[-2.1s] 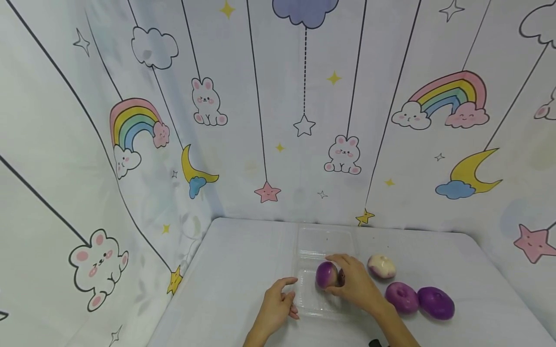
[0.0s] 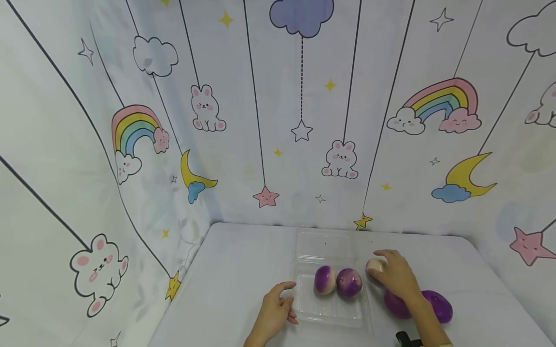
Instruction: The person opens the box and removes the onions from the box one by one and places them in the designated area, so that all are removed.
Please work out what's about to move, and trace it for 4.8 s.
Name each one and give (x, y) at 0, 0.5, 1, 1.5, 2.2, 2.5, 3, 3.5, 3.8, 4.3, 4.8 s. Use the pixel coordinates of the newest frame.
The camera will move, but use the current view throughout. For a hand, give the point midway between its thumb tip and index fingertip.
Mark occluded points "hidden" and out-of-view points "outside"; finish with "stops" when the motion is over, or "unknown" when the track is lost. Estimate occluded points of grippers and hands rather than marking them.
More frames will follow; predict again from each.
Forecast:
purple onion with a large cream patch: (378, 269) (377, 269) (377, 268) (378, 261) (376, 252) (375, 250) (370, 250) (365, 250) (363, 250) (359, 251) (354, 253)
right hand: (374, 262) (376, 267) (376, 267) (377, 260) (375, 249) (373, 249) (371, 249) (366, 247) (365, 249) (361, 250) (356, 252)

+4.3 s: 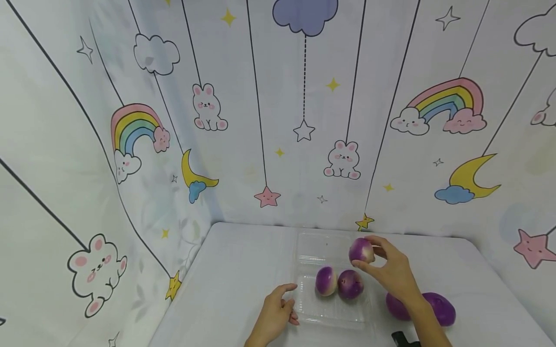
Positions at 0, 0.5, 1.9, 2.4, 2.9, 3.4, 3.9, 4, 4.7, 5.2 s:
purple onion with a large cream patch: (361, 253) (356, 255) (335, 261) (328, 264) (321, 266) (316, 270) (312, 272) (311, 272) (307, 274) (308, 276)
right hand: (363, 252) (358, 253) (337, 262) (329, 264) (322, 266) (315, 269) (311, 271) (310, 272) (305, 274) (306, 277)

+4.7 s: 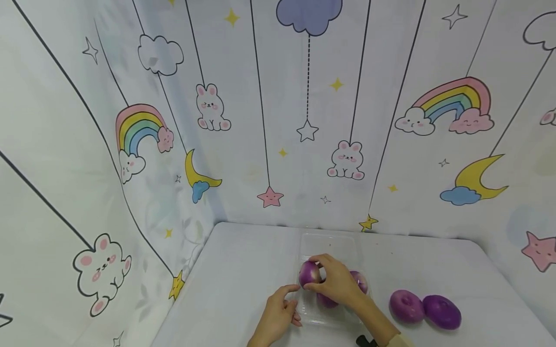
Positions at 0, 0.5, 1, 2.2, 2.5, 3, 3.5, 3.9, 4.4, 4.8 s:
purple and cream onion: (328, 294) (328, 294) (328, 294) (330, 291) (331, 289) (331, 285) (330, 282) stops
right hand: (309, 275) (309, 277) (311, 276) (333, 295) (332, 292) (329, 286) (327, 282) stops

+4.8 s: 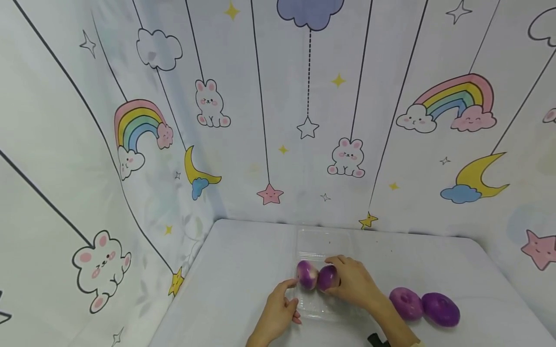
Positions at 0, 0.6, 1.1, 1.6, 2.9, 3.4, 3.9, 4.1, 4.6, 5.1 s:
pinkish purple onion: (406, 304) (406, 304) (406, 304) (406, 304) (405, 303) (403, 302) (408, 286) (410, 282) (405, 276) (395, 275)
right hand: (328, 278) (344, 269) (369, 266) (387, 271) (404, 304) (402, 302) (408, 283) (410, 280) (403, 274) (393, 272)

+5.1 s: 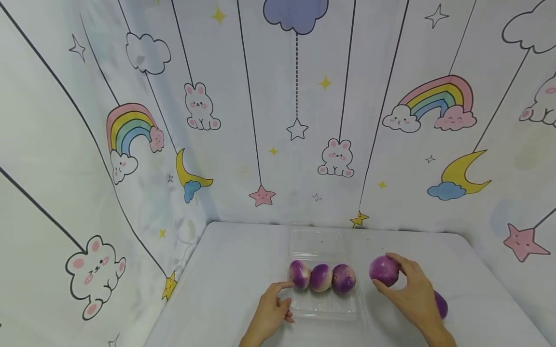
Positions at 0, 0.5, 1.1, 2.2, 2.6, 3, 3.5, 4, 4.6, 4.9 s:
pinkish purple onion: (384, 271) (371, 273) (360, 273) (341, 290) (339, 293) (336, 295) stops
right hand: (383, 268) (372, 270) (362, 270) (342, 289) (339, 294) (337, 296) (336, 298) (335, 295) (345, 286) (371, 277)

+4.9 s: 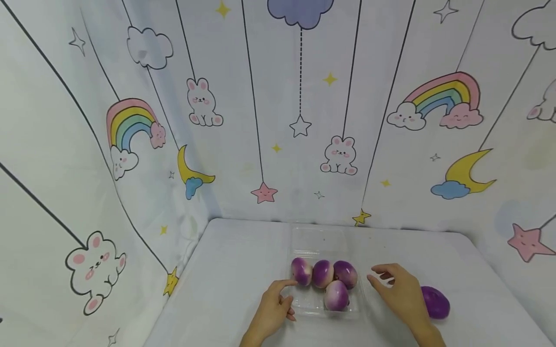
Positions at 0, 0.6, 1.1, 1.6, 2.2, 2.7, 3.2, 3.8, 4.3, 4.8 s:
deep purple onion: (432, 303) (432, 303) (432, 303) (438, 300) (444, 303) (445, 306) (437, 298) (431, 288) (422, 284) (412, 278)
right hand: (373, 275) (398, 281) (416, 288) (434, 295) (441, 298) (442, 299) (435, 289) (430, 278) (422, 275) (412, 273)

